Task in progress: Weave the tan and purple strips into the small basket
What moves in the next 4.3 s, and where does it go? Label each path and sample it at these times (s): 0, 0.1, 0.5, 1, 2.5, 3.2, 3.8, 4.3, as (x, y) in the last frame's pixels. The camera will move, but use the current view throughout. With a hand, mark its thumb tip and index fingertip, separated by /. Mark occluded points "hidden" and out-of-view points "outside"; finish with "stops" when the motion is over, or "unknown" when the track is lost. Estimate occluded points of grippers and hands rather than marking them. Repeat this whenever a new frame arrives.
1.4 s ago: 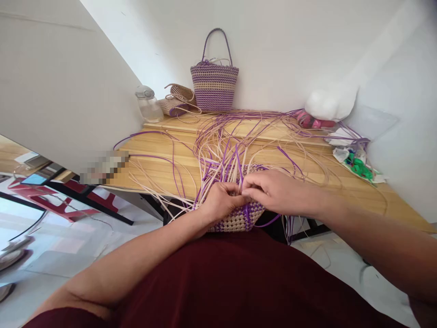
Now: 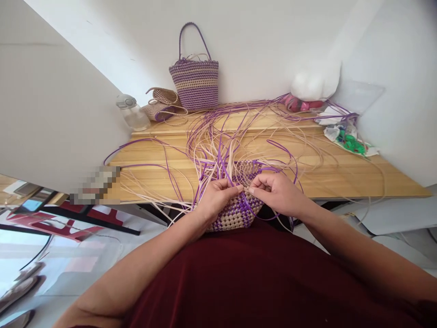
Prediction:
right hand: (250, 190)/(255, 194) (249, 190)/(254, 194) (249, 186)/(241, 184) (241, 180)/(235, 181) (255, 186)/(248, 188) (245, 176)/(246, 176) (244, 187)/(240, 193) (246, 194)/(244, 198)

